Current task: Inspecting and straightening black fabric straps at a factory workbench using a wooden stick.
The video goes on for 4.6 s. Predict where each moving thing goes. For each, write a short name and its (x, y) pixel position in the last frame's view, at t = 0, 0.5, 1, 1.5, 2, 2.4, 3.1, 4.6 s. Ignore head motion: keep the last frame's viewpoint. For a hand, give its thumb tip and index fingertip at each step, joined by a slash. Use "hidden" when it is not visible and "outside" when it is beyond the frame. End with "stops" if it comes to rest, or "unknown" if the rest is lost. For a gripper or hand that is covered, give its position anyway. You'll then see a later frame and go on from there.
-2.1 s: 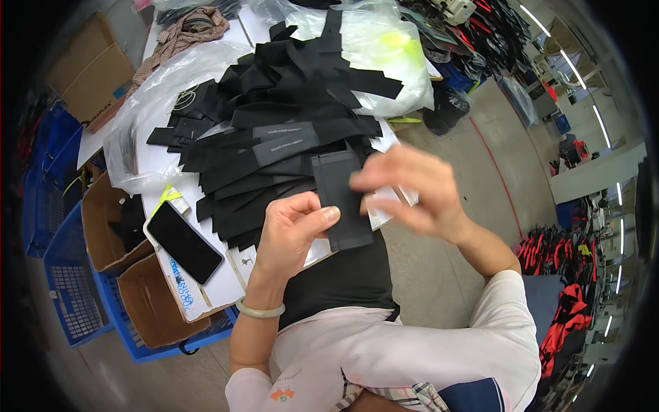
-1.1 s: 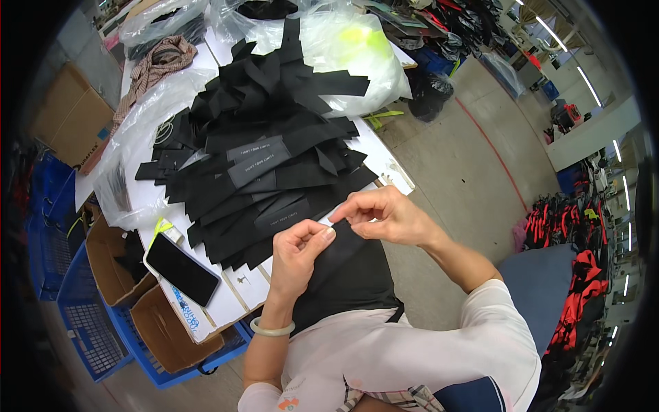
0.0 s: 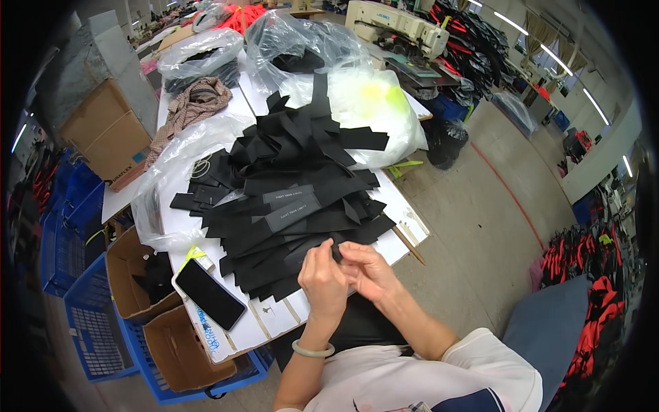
dark grey printed fabric sleeve: (337, 250) (315, 221) (327, 219) (297, 248) (297, 241) (307, 243) (329, 240) (316, 287)
left hand: (330, 252)/(333, 242) (315, 247)/(313, 244) (305, 260)/(291, 249) (311, 268)/(313, 269) (306, 253)/(318, 249) (302, 260)/(314, 262) (308, 259)/(316, 264) (309, 285)/(302, 287)
right hand: (345, 247)/(345, 250) (333, 241)/(331, 235) (345, 240)/(347, 225) (326, 259)/(319, 250) (331, 256)/(327, 248) (331, 264)/(330, 252) (322, 270)/(325, 270) (326, 286)/(322, 284)

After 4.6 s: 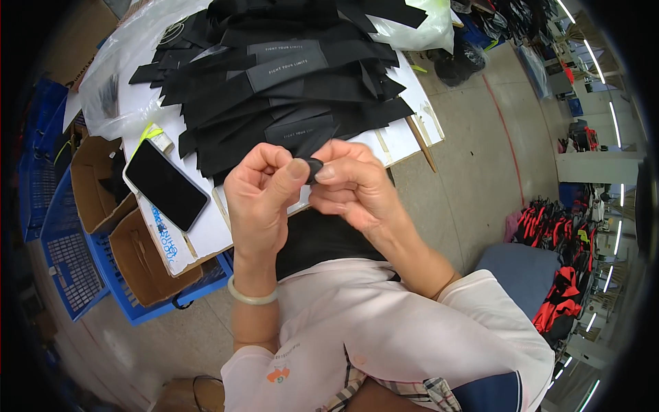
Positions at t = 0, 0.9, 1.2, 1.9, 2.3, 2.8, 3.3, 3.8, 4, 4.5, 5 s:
dark grey printed fabric sleeve: (313, 170) (329, 161) (337, 157) (339, 159) (337, 159) (343, 148) (328, 165) (308, 175) (309, 178) (279, 165) (297, 174)
left hand: (303, 167)/(291, 169) (317, 180)/(318, 171) (321, 176)/(320, 162) (309, 165)/(313, 173) (313, 168)/(313, 174) (318, 178)/(332, 165) (296, 175)/(312, 155) (275, 147)/(298, 129) (290, 145)/(310, 136) (306, 164)/(347, 182) (307, 160)/(318, 199)
right hand: (326, 171)/(322, 166) (338, 172)/(333, 171) (348, 167)/(344, 173) (332, 181)/(339, 185) (337, 182)/(341, 190) (372, 141)/(373, 126) (352, 163)/(350, 161) (329, 190)/(322, 196) (321, 197)/(313, 208) (310, 187)/(279, 197) (317, 189)/(308, 227)

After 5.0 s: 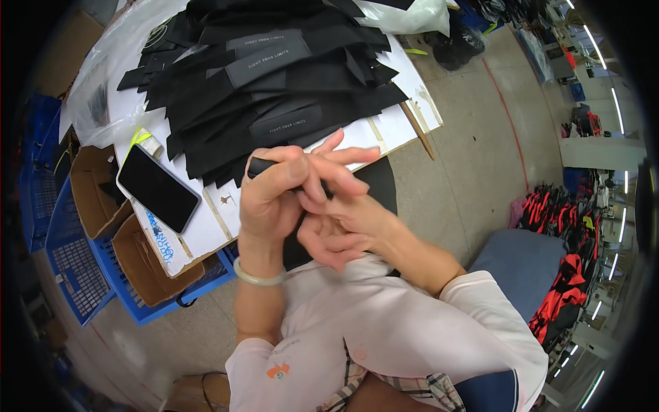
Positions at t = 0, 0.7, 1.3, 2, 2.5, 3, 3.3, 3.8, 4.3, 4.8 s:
dark grey printed fabric sleeve: (278, 172) (289, 166) (293, 160) (290, 163) (290, 160) (268, 166) (273, 174) (248, 168) (272, 98) (235, 100)
wooden stick: (415, 126) (415, 126) (415, 126) (415, 126) (415, 126) (415, 126) (415, 126) (415, 126) (438, 145) (320, 149)
left hand: (284, 157)/(301, 197) (261, 120)/(298, 137) (260, 116)/(277, 162) (234, 131)/(262, 158) (258, 121)/(282, 160) (297, 150)/(303, 186) (276, 138)/(282, 170) (235, 122)/(249, 163) (248, 59)/(267, 88) (283, 79)/(301, 122)
right hand: (300, 186)/(293, 225) (290, 175)/(279, 197) (299, 164)/(310, 214) (295, 176)/(293, 183) (297, 165)/(296, 168) (299, 223)/(271, 184) (294, 205)/(284, 186) (383, 155)/(384, 139) (458, 199)/(454, 190) (404, 203)/(397, 181)

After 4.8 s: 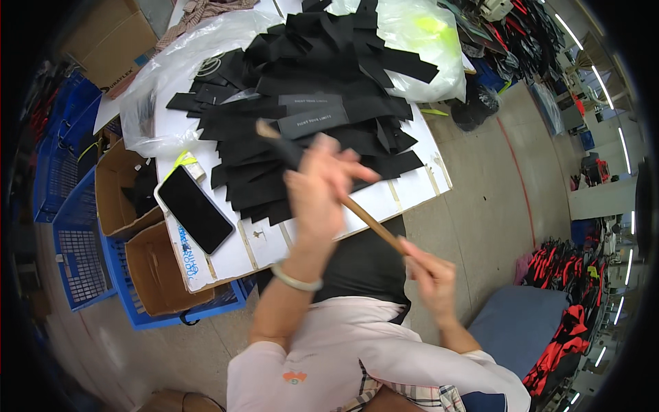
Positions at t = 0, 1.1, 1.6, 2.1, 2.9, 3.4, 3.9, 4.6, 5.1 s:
dark grey printed fabric sleeve: (291, 153) (278, 149) (307, 144) (367, 168) (348, 176) (297, 169) (290, 155) (328, 203) (324, 210)
wooden stick: (350, 204) (330, 189) (340, 196) (422, 172) (426, 167) stops
long black fabric strap: hidden hidden hidden hidden hidden (376, 41) outside (391, 202) (371, 220)
left hand: (332, 144)/(341, 181) (258, 150)/(318, 186) (291, 140)/(345, 158) (366, 159)/(368, 184) (332, 187)/(322, 175) (324, 150)/(354, 149) (318, 132)/(344, 122) (371, 203)/(364, 203) (352, 211)/(352, 206)
right hand: (414, 256)/(410, 237) (385, 244)/(371, 227) (387, 269)/(369, 252) (446, 217)/(445, 204) (378, 183)/(379, 182) (375, 30)/(378, 45) outside (395, 216)/(399, 203) (366, 233)/(376, 210)

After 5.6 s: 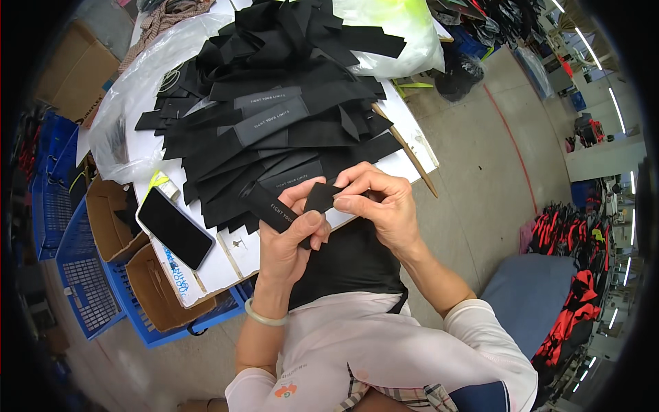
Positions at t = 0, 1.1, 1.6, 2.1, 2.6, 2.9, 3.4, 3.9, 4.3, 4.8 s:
dark grey printed fabric sleeve: (276, 211) (277, 193) (254, 187) (253, 177) (274, 185) (329, 211) (345, 211) (360, 239) (366, 246) (349, 244)
long black fabric strap: (327, 198) (331, 214) (320, 242) (312, 223) (322, 237) (334, 200) (369, 200) (368, 209) (375, 215) (368, 237)
left hand: (318, 213)/(322, 187) (278, 170)/(290, 166) (258, 173)/(270, 177) (269, 156)/(283, 185) (309, 170)/(303, 203) (361, 199)/(344, 215) (359, 195)/(340, 206) (383, 254)/(381, 261) (388, 265)/(388, 277) (381, 243)/(370, 241)
right hand: (339, 208)/(341, 201) (338, 216)/(346, 219) (323, 259)/(309, 230) (317, 226)/(305, 210) (326, 233)/(326, 219) (362, 227)/(362, 189) (381, 197)/(382, 200) (379, 226)/(373, 213) (390, 219)/(370, 203) (387, 235)/(377, 228)

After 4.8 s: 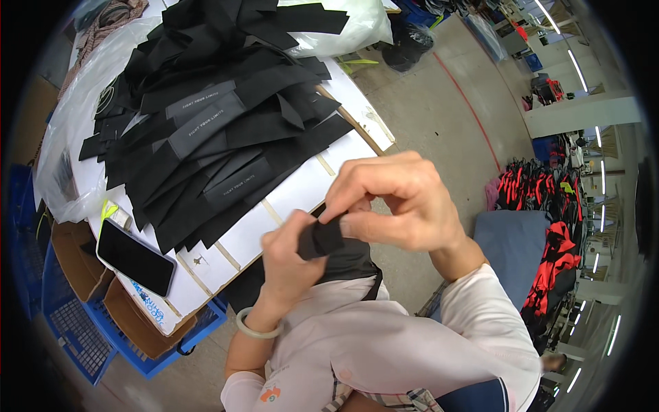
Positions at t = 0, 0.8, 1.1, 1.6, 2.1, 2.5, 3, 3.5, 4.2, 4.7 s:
dark grey printed fabric sleeve: (310, 243) (331, 263) (334, 261) (336, 238) (326, 178) (324, 165) (313, 171) (254, 131) (238, 187) (238, 187)
long black fabric strap: (328, 236) (375, 274) (378, 262) (338, 194) (324, 166) (324, 165) (306, 156) (242, 127) (219, 200) (219, 200)
left hand: (344, 236)/(331, 237) (345, 230)/(317, 253) (346, 243)/(328, 250) (362, 244)/(357, 270) (339, 191)/(354, 194) (342, 182)/(356, 183) (329, 179)/(340, 184) (289, 139)/(286, 147) (295, 167)/(293, 173) (309, 181)/(301, 188)
right hand: (348, 234)/(335, 229) (382, 270)/(365, 253) (382, 261)/(365, 247) (357, 129)/(374, 155) (299, 104)/(305, 112) (295, 86)/(319, 102) (288, 137)/(327, 139) (213, 102)/(224, 111) (121, 114)/(123, 108) (124, 110)/(126, 103)

